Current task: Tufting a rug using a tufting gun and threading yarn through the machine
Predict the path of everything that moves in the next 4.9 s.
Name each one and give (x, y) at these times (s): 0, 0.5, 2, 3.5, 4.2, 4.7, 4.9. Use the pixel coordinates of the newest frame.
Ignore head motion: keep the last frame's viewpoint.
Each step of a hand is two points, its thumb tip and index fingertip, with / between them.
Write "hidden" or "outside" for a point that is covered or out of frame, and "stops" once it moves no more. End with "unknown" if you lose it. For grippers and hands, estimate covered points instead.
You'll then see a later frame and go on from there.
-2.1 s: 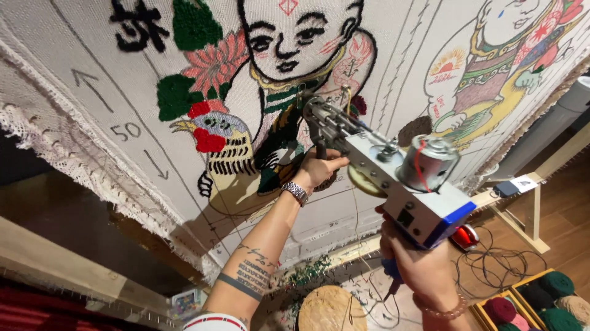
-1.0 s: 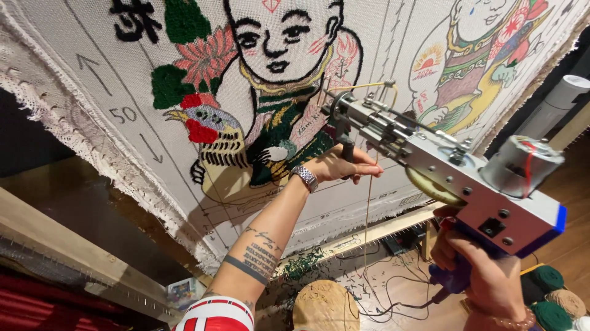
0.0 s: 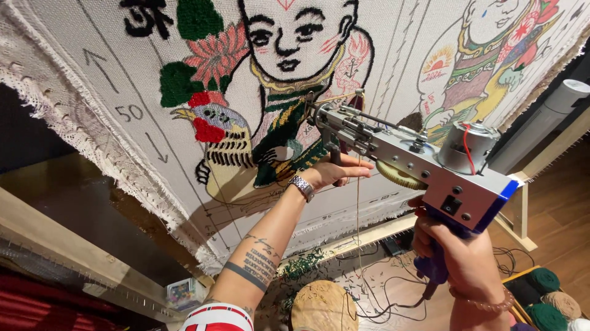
silver and blue tufting gun: (419, 168) (399, 158) (413, 163) (458, 184) (410, 173) (376, 169) (368, 174)
left hand: (368, 173)/(374, 168) (358, 157)/(365, 157) (363, 159)/(367, 156) (342, 174)/(349, 154) (362, 162)/(358, 161) (339, 156)/(339, 157) (331, 156)/(330, 153)
right hand: (425, 219)/(411, 205) (400, 203)/(392, 195) (412, 207)/(407, 193) (458, 239)/(441, 219) (409, 217)/(402, 205) (363, 225)/(369, 213) (349, 224)/(356, 207)

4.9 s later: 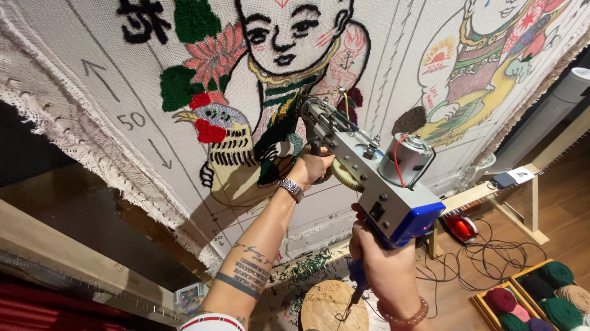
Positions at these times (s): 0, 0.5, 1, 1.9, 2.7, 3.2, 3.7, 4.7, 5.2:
silver and blue tufting gun: (373, 175) (371, 170) (377, 166) (440, 180) (459, 186) (461, 188) (465, 190) (483, 186) (517, 188)
left hand: (334, 157)/(334, 154) (331, 154)/(330, 151) (336, 150)/(333, 151) (379, 164)/(375, 165) (309, 104)/(315, 79) (308, 90)/(315, 78) (310, 94)/(315, 80) (328, 145)/(329, 136) (342, 139)/(321, 104)
right hand: (356, 228)/(362, 210) (352, 219)/(355, 211) (358, 212)/(357, 206) (440, 233)/(439, 232) (464, 237)/(447, 219) (464, 239)/(451, 226) (470, 243)/(463, 240) (503, 242)/(481, 225) (553, 258)/(528, 241)

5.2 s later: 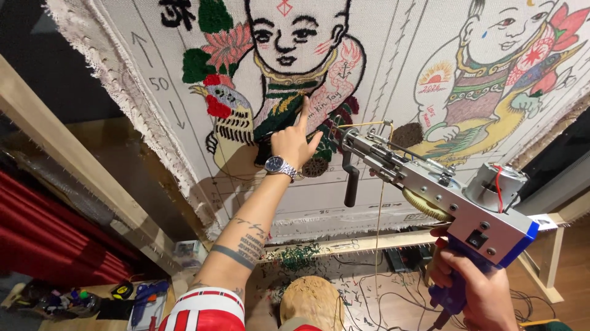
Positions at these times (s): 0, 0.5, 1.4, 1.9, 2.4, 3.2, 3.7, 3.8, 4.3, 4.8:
silver and blue tufting gun: (447, 198) (414, 187) (334, 242) (318, 290) (313, 311) (304, 317) (301, 309) (301, 309) (301, 309) hidden
gold tweezers: hidden hidden hidden hidden (333, 246) (333, 246) (333, 246) (333, 246) (337, 244) (328, 198)
left hand: (320, 132)/(305, 98) (332, 193)/(339, 174) (296, 235)/(295, 240) (283, 287)/(281, 284) (278, 308)/(271, 294) (273, 315)/(269, 309) (246, 284)/(252, 286) (241, 267)/(247, 267) (266, 234)/(271, 234) (285, 197)/(286, 194)
right hand: (443, 252)/(432, 238) (440, 219)/(410, 214) (359, 260)/(360, 246) (335, 314)/(336, 297) outside/(333, 321) outside/(329, 318) (337, 274)/(338, 270) (343, 256)/(343, 254) (342, 251)/(336, 244) (321, 202)/(318, 199)

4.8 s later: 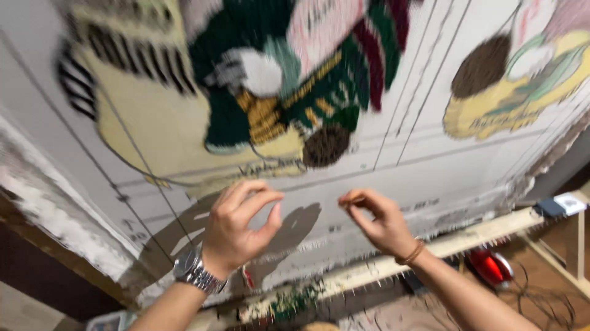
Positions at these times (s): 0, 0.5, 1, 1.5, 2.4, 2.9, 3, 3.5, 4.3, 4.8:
gold tweezers: (348, 201) outside outside outside outside outside outside outside outside outside
left hand: (279, 205)/(280, 198) outside outside outside outside outside outside outside outside outside
right hand: (346, 207)/(341, 203) outside outside outside outside outside outside outside outside outside

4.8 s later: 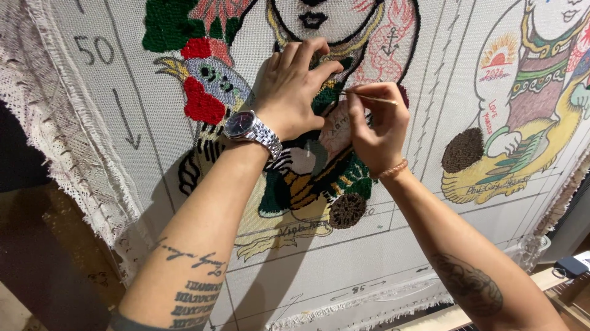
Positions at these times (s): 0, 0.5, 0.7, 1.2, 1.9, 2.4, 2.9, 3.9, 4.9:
gold tweezers: (372, 97) (357, 127) (367, 124) (367, 125) (350, 119) (359, 121) (345, 114) (359, 120) (345, 116)
left hand: (318, 116)/(337, 69) (314, 142)/(338, 71) (311, 141)/(332, 85) (310, 145)/(326, 89) (316, 123)/(326, 94) (317, 125)/(324, 95) (312, 123)/(324, 96) stops
right hand: (351, 98)/(354, 93) (340, 130)/(339, 126) (345, 129)/(344, 127) (349, 126)/(350, 125) (334, 120)/(333, 115) (337, 121)/(342, 118) (331, 118)/(329, 115) (340, 119)/(342, 116) (328, 116)/(328, 116)

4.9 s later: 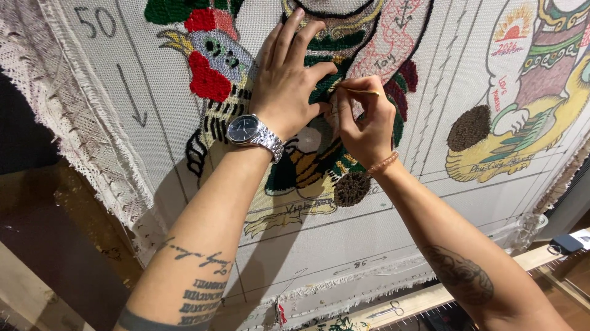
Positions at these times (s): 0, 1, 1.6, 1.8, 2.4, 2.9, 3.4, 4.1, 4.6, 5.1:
gold tweezers: (358, 90) (353, 90) (356, 92) (352, 90) (369, 93) (370, 93) (378, 91) (350, 92) (365, 98) (354, 91)
left hand: (319, 100)/(334, 70) (319, 101)/(331, 71) (317, 101)/(331, 71) (318, 100)/(332, 71) (323, 104)/(332, 72) (326, 99)/(332, 87) (326, 103)/(328, 81) stops
right hand: (340, 90)/(340, 90) (336, 90)/(337, 89) (339, 92)/(341, 89) (337, 92)/(338, 90) (349, 90)/(352, 87) (351, 91)/(353, 89) (354, 91)/(353, 89) (335, 92)/(332, 87) (346, 98)/(345, 93) (338, 94)/(336, 89)

